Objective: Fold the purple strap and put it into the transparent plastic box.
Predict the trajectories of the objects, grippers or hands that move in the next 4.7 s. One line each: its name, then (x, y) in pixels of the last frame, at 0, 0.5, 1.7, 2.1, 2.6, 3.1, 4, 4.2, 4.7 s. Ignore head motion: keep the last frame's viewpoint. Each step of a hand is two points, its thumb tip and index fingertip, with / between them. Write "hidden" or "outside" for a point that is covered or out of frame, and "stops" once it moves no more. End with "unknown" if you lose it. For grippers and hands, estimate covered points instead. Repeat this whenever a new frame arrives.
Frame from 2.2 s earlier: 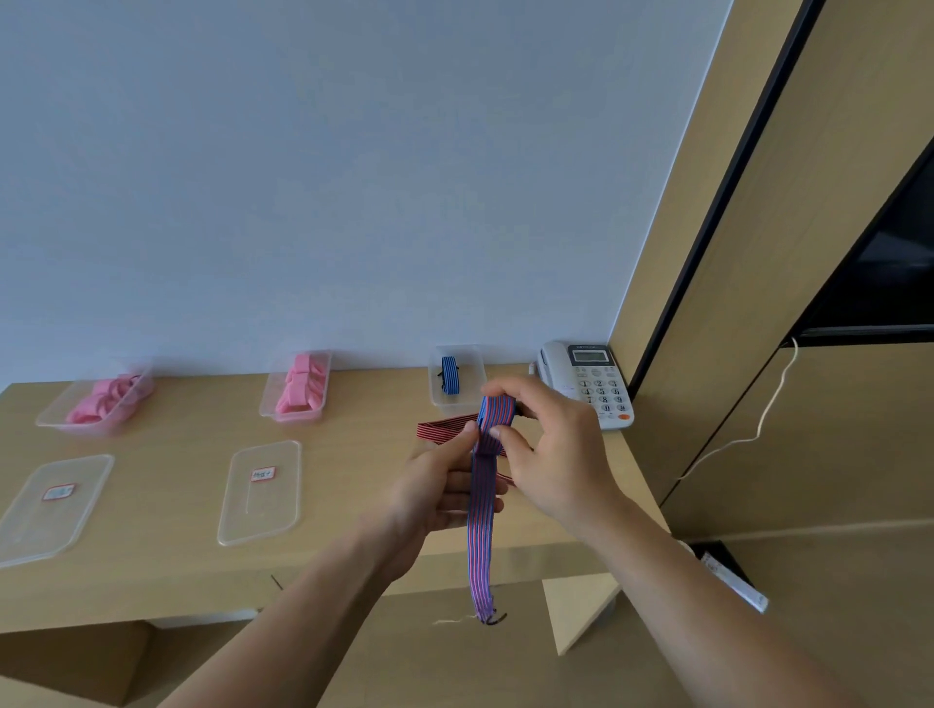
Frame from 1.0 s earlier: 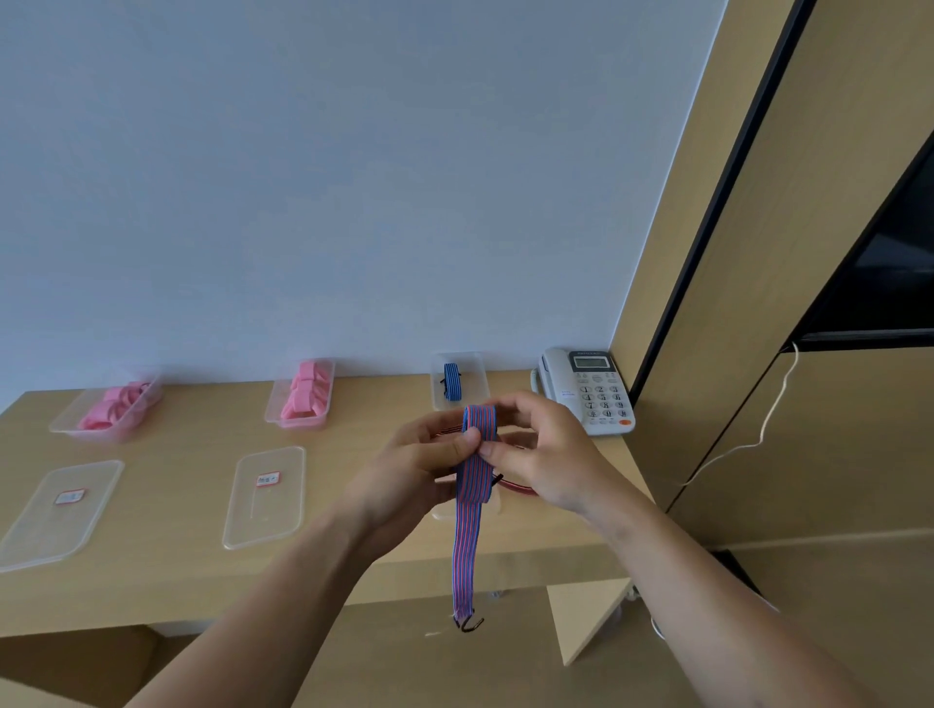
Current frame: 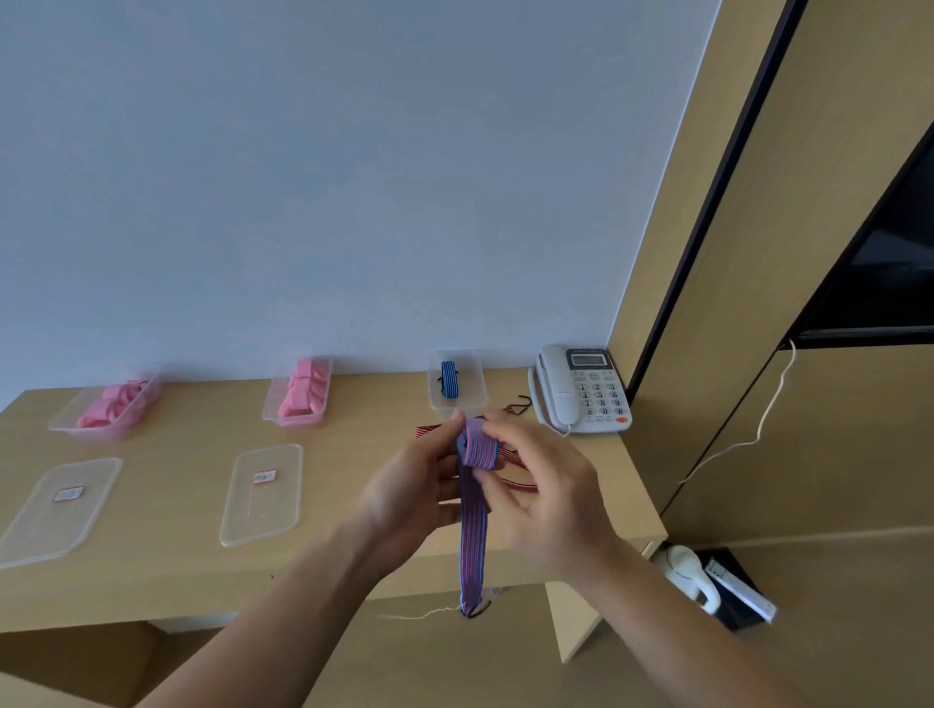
purple striped strap: (476, 474) (470, 479) (479, 461) (467, 471) (462, 470) (466, 453) (445, 467) (432, 467) (355, 472)
left hand: (466, 416)/(502, 444) (472, 438)/(485, 443) (461, 420)/(500, 485) (456, 417)/(491, 462) (468, 430)/(488, 450) (452, 411)/(489, 442) (441, 425)/(455, 451) (430, 436)/(439, 436) (363, 462)/(365, 423)
right hand: (486, 459)/(486, 419) (473, 488)/(480, 464) (488, 446)/(485, 384) (482, 468)/(476, 432) (476, 470)/(473, 447) (474, 458)/(469, 403) (454, 485)/(458, 447) (446, 492)/(451, 462) (349, 489)/(364, 461)

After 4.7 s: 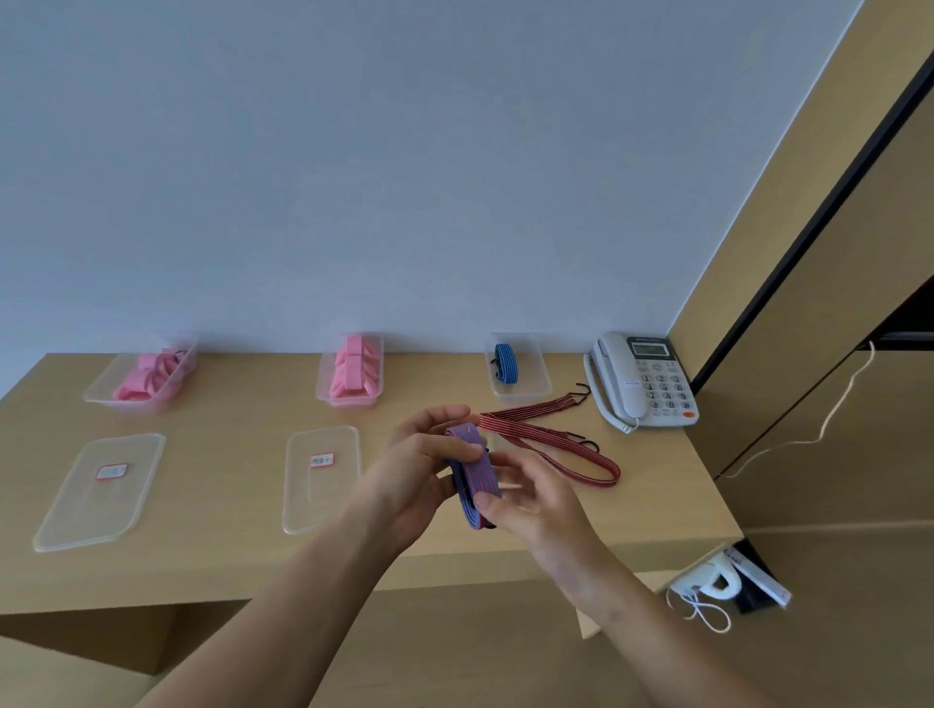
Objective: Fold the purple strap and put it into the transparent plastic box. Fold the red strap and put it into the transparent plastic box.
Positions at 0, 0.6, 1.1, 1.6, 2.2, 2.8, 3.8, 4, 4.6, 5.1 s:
purple striped strap: (473, 474) (474, 421) (520, 355) (522, 341) (517, 346) (520, 344) (523, 361) stops
red striped strap: (540, 436) (540, 436) (540, 436) (540, 436) (540, 436) (540, 436) (515, 422) (531, 402) (677, 347) (628, 484)
left hand: (476, 463)/(472, 419) (478, 412)/(469, 393) (517, 341)/(509, 340) (499, 346)/(493, 340) (493, 362)/(494, 344) (490, 359)/(495, 342) (469, 413)/(475, 402) (475, 412)/(478, 400) (569, 456)/(549, 386) (595, 444)/(592, 465)
right hand: (475, 496)/(479, 462) (468, 436)/(475, 413) (504, 366)/(519, 350) (521, 354)/(532, 339) (508, 369)/(523, 342) (517, 357)/(522, 353) (511, 438)/(518, 421) (528, 426)/(540, 408) (673, 309)/(682, 314) (606, 523)/(614, 510)

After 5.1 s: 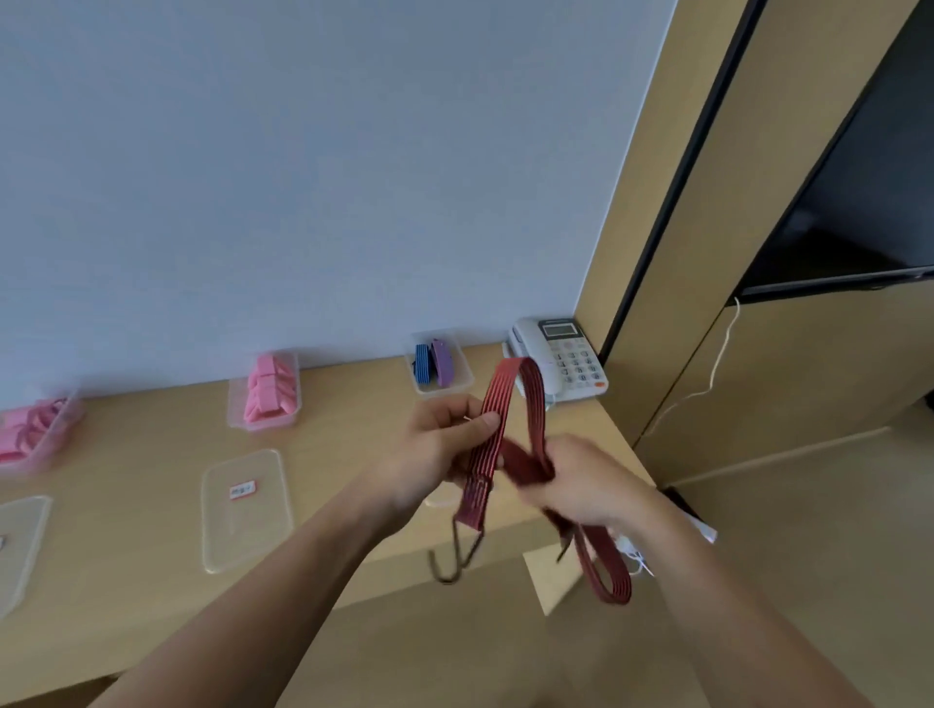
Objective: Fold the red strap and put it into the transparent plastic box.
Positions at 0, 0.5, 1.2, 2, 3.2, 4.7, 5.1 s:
red striped strap: (528, 453) (494, 423) (508, 407) (520, 402) (496, 411) (499, 431) (503, 436)
left hand: (492, 420)/(489, 440) (490, 369)/(501, 390) (497, 364)/(515, 375) (494, 367)/(524, 358) (494, 378)/(513, 396) (484, 403)/(507, 412) (483, 379)/(522, 399)
right hand: (518, 493)/(524, 480) (518, 449)/(512, 383) (518, 348)/(513, 338) (527, 379)/(521, 358) (507, 352)/(502, 326) (509, 383)/(500, 358) (520, 405)/(502, 384)

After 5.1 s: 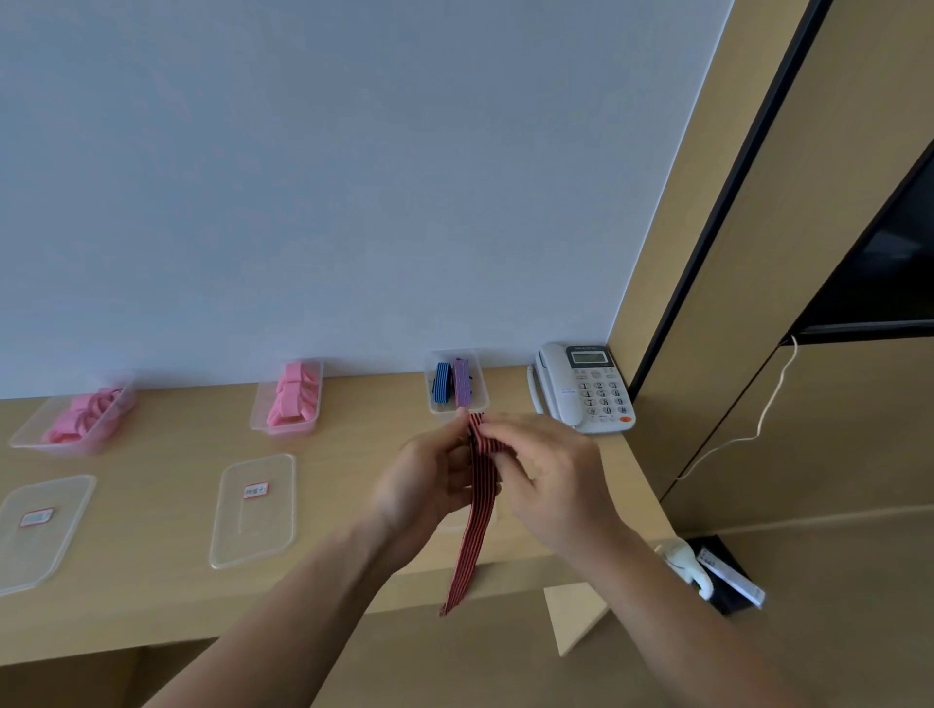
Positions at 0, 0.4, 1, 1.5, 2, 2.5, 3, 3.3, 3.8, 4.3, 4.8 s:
red striped strap: (483, 474) (481, 470) (486, 469) (493, 455) (473, 470) (468, 469) (474, 473) (485, 475) (481, 472) stops
left hand: (470, 411)/(506, 437) (472, 416)/(501, 423) (475, 420)/(504, 428) (473, 409)/(507, 452) (454, 393)/(489, 417) (463, 428)/(486, 435) (462, 411)/(501, 449) (465, 430)/(499, 469) (459, 415)/(501, 450) (472, 427)/(492, 435) (472, 402)/(496, 434)
right hand: (505, 443)/(485, 419) (486, 461)/(481, 431) (490, 440)/(482, 401) (504, 409)/(509, 374) (485, 450)/(483, 428) (468, 465)/(473, 432) (477, 462)/(475, 409) (488, 448)/(484, 399) (501, 439)/(497, 415) (477, 467)/(475, 455) (479, 457)/(466, 409)

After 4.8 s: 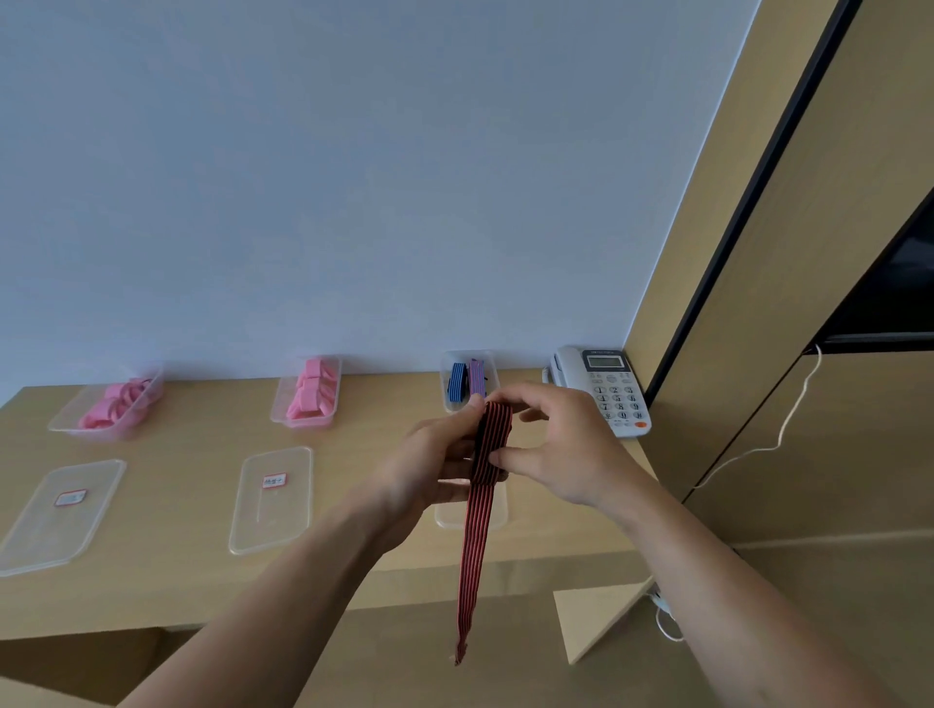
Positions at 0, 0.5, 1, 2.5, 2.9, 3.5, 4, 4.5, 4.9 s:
red striped strap: (487, 464) (485, 460) (479, 464) (506, 457) (495, 463) (489, 463) (490, 458) (499, 454) (487, 460)
left hand: (486, 398)/(510, 431) (474, 398)/(499, 455) (470, 383)/(496, 422) (492, 410)/(518, 463) (486, 400)/(514, 444) (494, 419)/(504, 425) (503, 405)/(499, 416) (490, 411)/(514, 460) (474, 397)/(507, 442)
right hand: (492, 452)/(481, 405) (503, 428)/(500, 384) (503, 447)/(499, 420) (512, 431)/(509, 375) (523, 435)/(514, 403) (499, 455)/(503, 433) (493, 458)/(487, 402) (510, 427)/(504, 368) (507, 420)/(504, 387)

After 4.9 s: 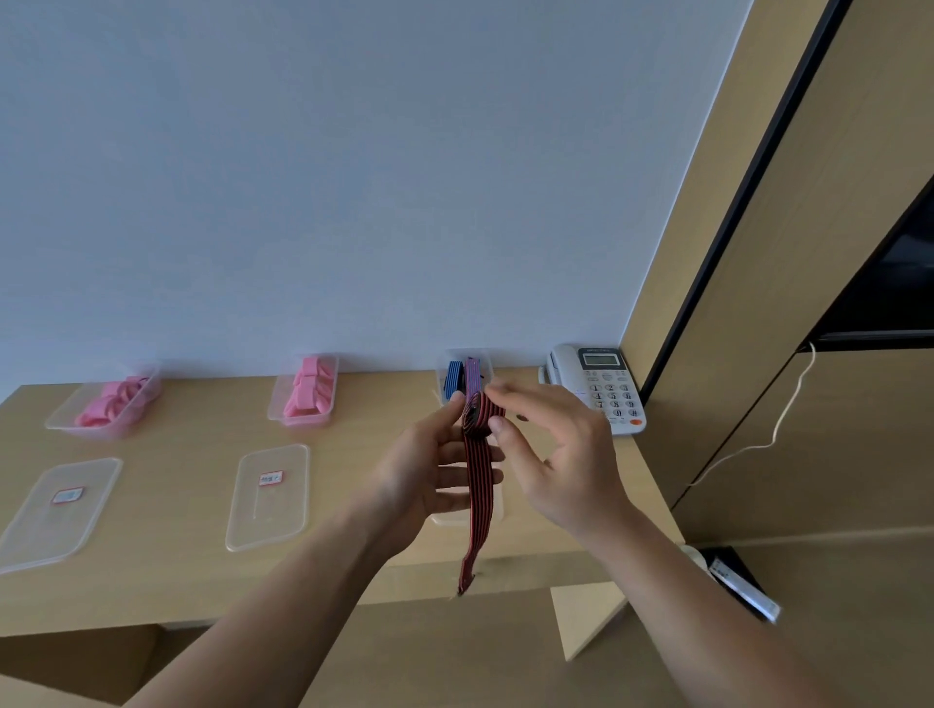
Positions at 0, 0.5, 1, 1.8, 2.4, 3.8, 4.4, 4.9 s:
left hand: (466, 394)/(499, 438) (472, 412)/(483, 414) (486, 430)/(487, 420) (481, 407)/(499, 465) (473, 390)/(489, 413) (483, 417)/(510, 462) (484, 417)/(497, 431) (465, 422)/(473, 412)
right hand: (499, 416)/(496, 383) (485, 469)/(484, 451) (489, 455)/(480, 405) (510, 428)/(500, 367) (488, 461)/(479, 435) (515, 422)/(514, 367) (491, 474)/(490, 453) (464, 476)/(474, 431)

